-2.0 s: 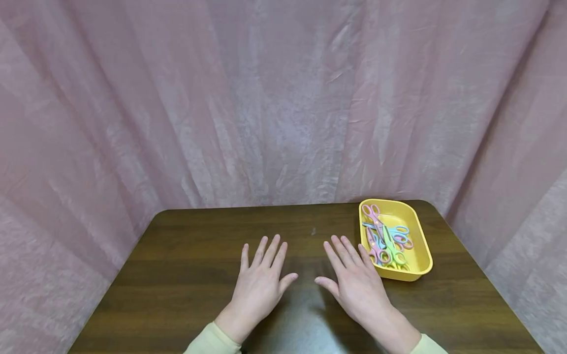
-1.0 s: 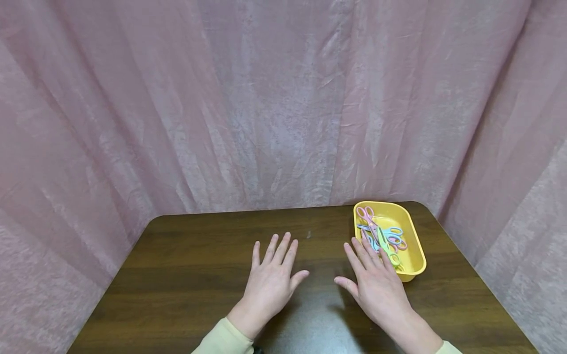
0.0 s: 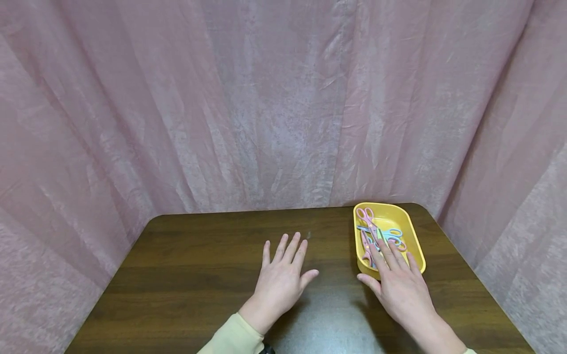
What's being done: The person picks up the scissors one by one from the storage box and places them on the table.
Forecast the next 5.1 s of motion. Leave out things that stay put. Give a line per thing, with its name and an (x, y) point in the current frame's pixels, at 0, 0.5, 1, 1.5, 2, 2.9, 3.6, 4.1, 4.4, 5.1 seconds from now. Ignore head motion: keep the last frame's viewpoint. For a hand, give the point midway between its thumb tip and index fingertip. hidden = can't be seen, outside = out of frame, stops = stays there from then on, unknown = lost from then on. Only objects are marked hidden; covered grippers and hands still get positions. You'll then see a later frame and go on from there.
yellow plastic storage box: (389, 241) (389, 241) (389, 241) (389, 241) (389, 241) (389, 241) (388, 241) (384, 242) (377, 241) (359, 240)
right hand: (360, 260) (372, 257) (381, 254) (388, 254) (394, 256) (402, 256) (402, 257) (399, 257) (392, 256) (375, 256)

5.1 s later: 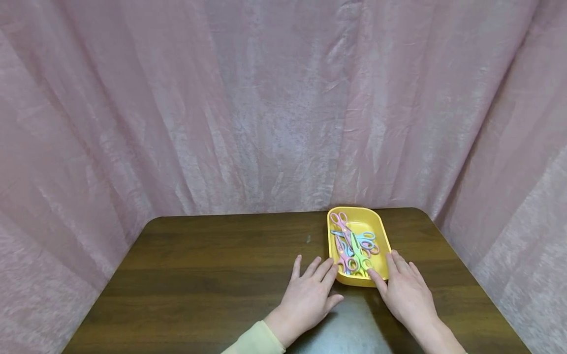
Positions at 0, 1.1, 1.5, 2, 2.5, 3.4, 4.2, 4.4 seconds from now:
yellow plastic storage box: (360, 246) (337, 246) (329, 246) (318, 246) (308, 247) (292, 249) stops
left hand: (337, 279) (314, 281) (306, 282) (295, 283) (285, 285) (266, 283) (275, 272) (280, 271)
right hand: (375, 261) (353, 261) (346, 262) (336, 262) (325, 264) (310, 269) stops

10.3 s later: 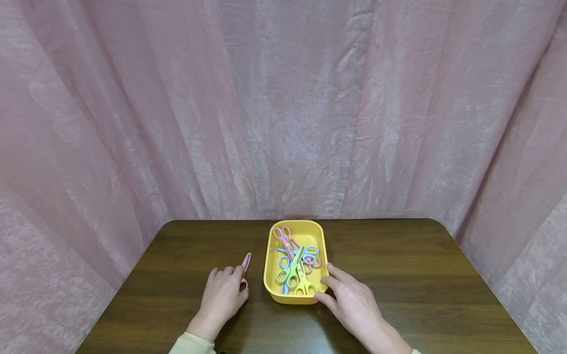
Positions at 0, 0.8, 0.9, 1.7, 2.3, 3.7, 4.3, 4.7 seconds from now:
pink scissors: (244, 267) (243, 268) (243, 268) (241, 273) (242, 272) (225, 263) (209, 256) (199, 251)
left hand: (242, 283) (244, 284) (244, 284) (250, 300) (248, 299) (234, 284) (219, 273) (209, 267)

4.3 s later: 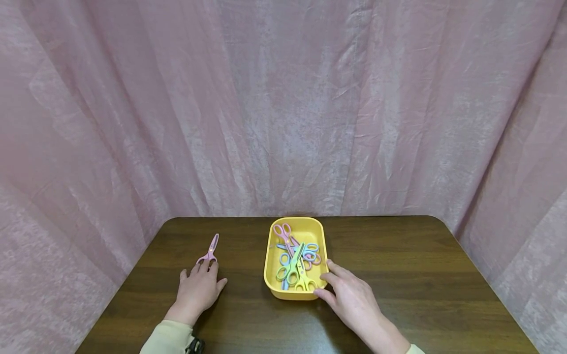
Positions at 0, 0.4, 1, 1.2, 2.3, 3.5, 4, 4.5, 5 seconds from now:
pink scissors: (210, 253) (200, 248) (187, 244) (184, 241) (172, 237) stops
left hand: (220, 270) (210, 264) (197, 257) (193, 255) (184, 250) (186, 248) (196, 248) (213, 245) (231, 246)

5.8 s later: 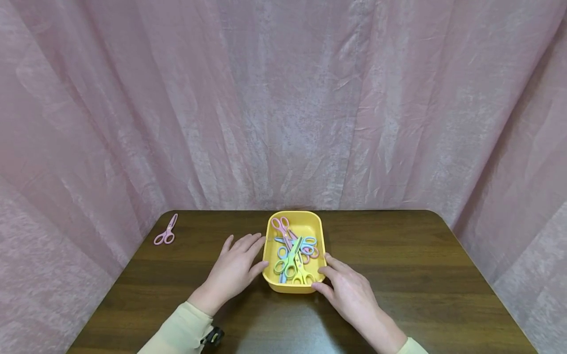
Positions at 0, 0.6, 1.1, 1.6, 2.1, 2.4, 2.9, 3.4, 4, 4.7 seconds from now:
light green scissors: (291, 257) (291, 257) (291, 257) (291, 257) (291, 257) (294, 253) (294, 252) (295, 251) (296, 250) (293, 244)
left hand: (264, 251) (288, 258) (295, 262) (294, 262) (289, 270) (288, 269) (288, 267) (288, 267) (288, 265) (285, 260)

